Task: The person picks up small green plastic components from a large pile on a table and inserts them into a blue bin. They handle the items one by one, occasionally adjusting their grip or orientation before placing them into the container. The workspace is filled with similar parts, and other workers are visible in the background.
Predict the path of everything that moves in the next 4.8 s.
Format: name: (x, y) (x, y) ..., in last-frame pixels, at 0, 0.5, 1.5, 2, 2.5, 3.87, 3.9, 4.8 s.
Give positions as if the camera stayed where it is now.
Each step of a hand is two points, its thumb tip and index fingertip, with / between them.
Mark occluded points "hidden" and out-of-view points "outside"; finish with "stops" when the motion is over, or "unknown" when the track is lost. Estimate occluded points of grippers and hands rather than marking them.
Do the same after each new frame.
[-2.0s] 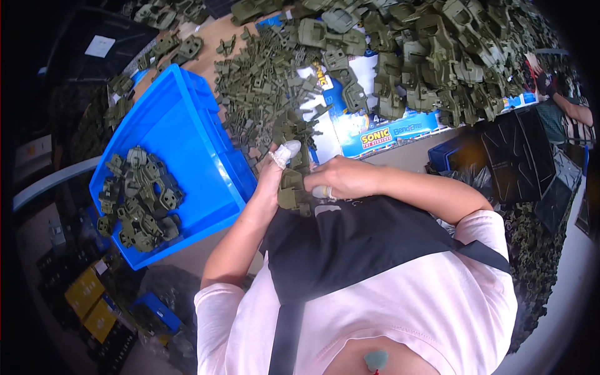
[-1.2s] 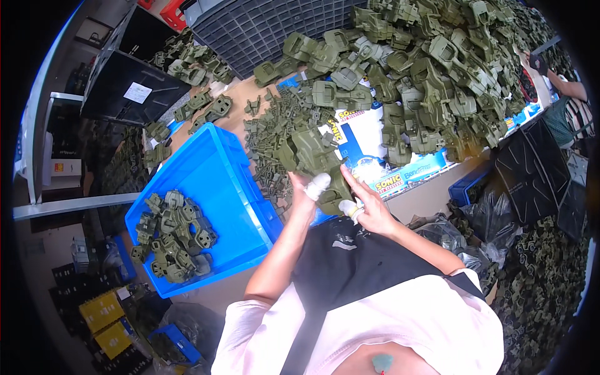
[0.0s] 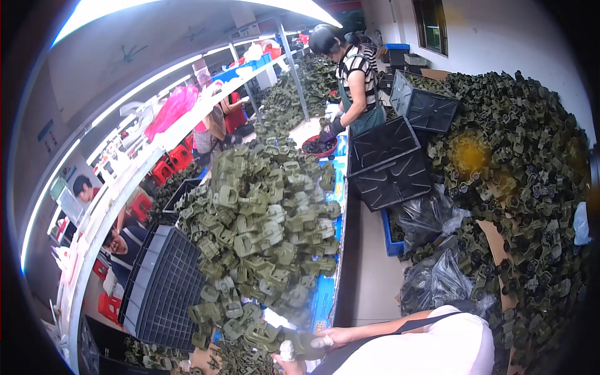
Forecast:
green plastic vehicle shell half: (286, 343) (363, 324) (344, 336) (345, 335) (325, 346) (306, 292) (307, 287) (278, 151)
green plastic vehicle shell half: (295, 339) (311, 337) (344, 329) (339, 329) (321, 341) (303, 285) (305, 280) (280, 151)
left hand: (281, 344)/(268, 335) (350, 332)/(353, 303) (343, 344)/(339, 323) (339, 344)/(326, 318) (325, 367)/(307, 343) (299, 315)/(260, 293) (302, 310)/(264, 287) (270, 257)/(231, 258)
right hand: (310, 344)/(304, 341) (368, 317)/(355, 309) (364, 322)/(344, 319) (357, 325)/(340, 319) (328, 355)/(293, 345) (332, 287)/(316, 268) (333, 280)/(317, 262) (297, 149)/(296, 140)

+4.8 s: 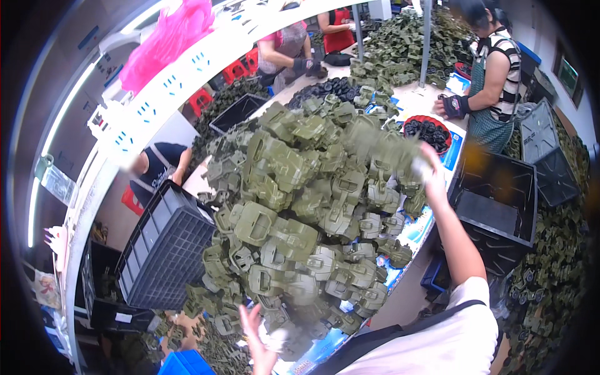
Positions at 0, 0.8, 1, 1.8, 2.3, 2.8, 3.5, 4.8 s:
green plastic vehicle shell half: hidden hidden hidden outside (243, 358) (259, 352) stops
left hand: (288, 331)/(239, 308) outside outside outside outside outside outside outside
right hand: (414, 165)/(418, 147) (371, 230)/(363, 220) (293, 356)/(282, 350) outside (261, 374)/(247, 354) (272, 361)/(263, 357) outside outside

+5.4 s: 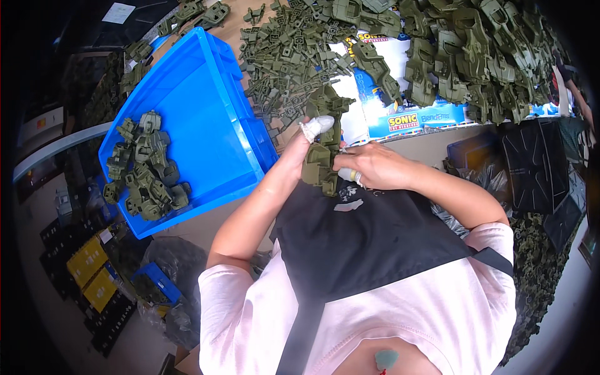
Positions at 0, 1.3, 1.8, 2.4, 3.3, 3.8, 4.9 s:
green plastic vehicle shell half: (323, 141) (303, 108) (292, 117) (357, 169) (349, 158) (340, 158) (436, 143)
green plastic vehicle shell half: (377, 69) (321, 103) (304, 108) (358, 157) (351, 145) (343, 147) (441, 134)
left hand: (327, 121)/(330, 117) (326, 113)/(288, 87) (308, 113)/(293, 94) (335, 162)/(366, 128) (325, 180)/(318, 118) (336, 174)/(334, 131) (400, 145)/(409, 93)
right hand: (358, 173)/(341, 167) (344, 139)/(350, 92) (341, 145)/(348, 96) (376, 165)/(363, 130) (390, 165)/(384, 131) (362, 159)/(334, 113) (457, 176)/(475, 143)

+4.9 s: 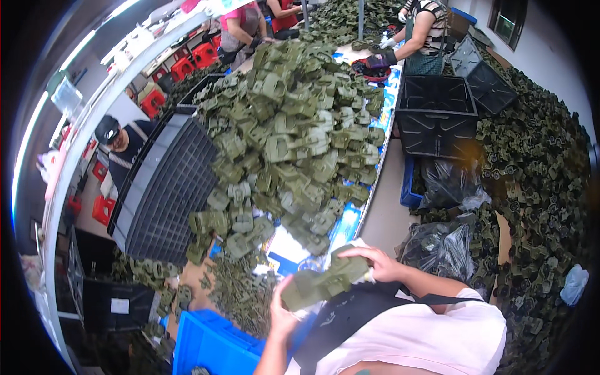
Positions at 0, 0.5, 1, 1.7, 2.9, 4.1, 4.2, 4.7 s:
green plastic vehicle shell half: (325, 283) (366, 87) hidden hidden hidden hidden hidden hidden
green plastic vehicle shell half: (324, 275) (367, 83) hidden hidden hidden hidden hidden hidden
green plastic vehicle shell half: hidden hidden hidden outside (260, 351) (292, 349) (294, 349) (269, 347)
green plastic vehicle shell half: hidden hidden hidden outside (271, 250) (270, 263) stops
left hand: (314, 303)/(290, 278) (297, 228)/(276, 216) (271, 301)/(249, 303) outside (248, 361)/(259, 341) (296, 342)/(285, 327) (301, 343)/(289, 329) (247, 342)/(257, 331)
right hand: (355, 281)/(340, 255) (386, 92)/(385, 92) (337, 67)/(332, 63) (286, 277)/(277, 271) (278, 273)/(272, 273) (306, 319)/(296, 322) (307, 323)/(296, 325) (295, 291)/(287, 289)

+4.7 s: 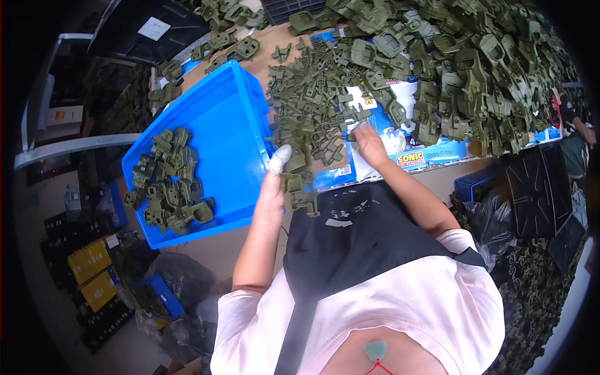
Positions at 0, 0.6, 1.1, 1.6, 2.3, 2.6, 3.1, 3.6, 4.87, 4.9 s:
green plastic vehicle shell half: (296, 171) (330, 176) (337, 179) (307, 146) (313, 143) (312, 143) (308, 150) (353, 179) (349, 191) (348, 190)
green plastic vehicle shell half: (387, 97) (387, 97) (387, 97) (382, 96) (332, 140) (329, 139) (323, 146) (363, 171) (359, 184) (358, 183)
small green plastic insert: (352, 137) (356, 188) (351, 192) hidden hidden hidden hidden hidden hidden hidden
left hand: (284, 145)/(300, 143) (327, 153)/(339, 156) (341, 159)/(346, 156) (304, 135)/(309, 129) (331, 148)/(302, 123) (334, 155)/(303, 123) (328, 158)/(302, 133) (350, 186)/(360, 132) (339, 209)/(335, 163) (340, 209)/(336, 163)
right hand: (358, 142)/(355, 133) (373, 201)/(361, 197) (366, 207)/(352, 204) (392, 122)/(392, 91) (354, 187)/(354, 139) (350, 192)/(350, 142) (345, 189)/(351, 143) (370, 185)/(366, 148) (343, 210)/(330, 167) (342, 210)/(327, 168)

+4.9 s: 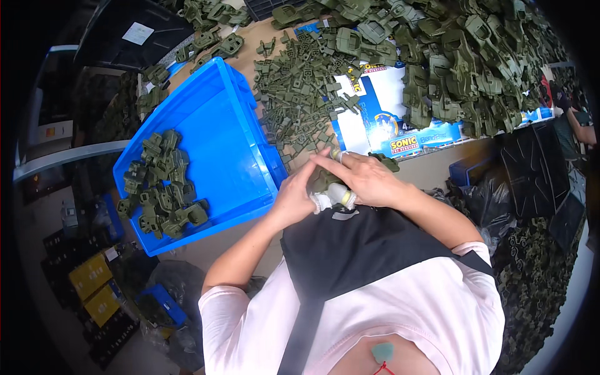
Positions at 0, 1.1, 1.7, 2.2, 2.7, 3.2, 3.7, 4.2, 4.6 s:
green plastic vehicle shell half: (342, 177) (358, 162) (451, 159) hidden hidden hidden hidden hidden hidden
green plastic vehicle shell half: (352, 168) (385, 158) (487, 155) hidden hidden hidden hidden hidden hidden
green plastic vehicle shell half: hidden hidden hidden hidden hidden (127, 188) (270, 158) (266, 160) (282, 160)
green plastic vehicle shell half: hidden hidden hidden hidden hidden (134, 179) (289, 148) (342, 132) (348, 134)
left hand: (335, 197)/(327, 150) (348, 173)/(351, 132) (418, 167)/(421, 109) (382, 84)/(359, 51) (182, 210)/(163, 218) (126, 185)/(111, 195) (284, 177)/(232, 146) (251, 174)/(259, 138) (266, 146)/(283, 139)
right hand: (338, 198)/(318, 156) (397, 167)/(366, 126) (473, 180)/(487, 153) (543, 61)/(543, 61) unknown

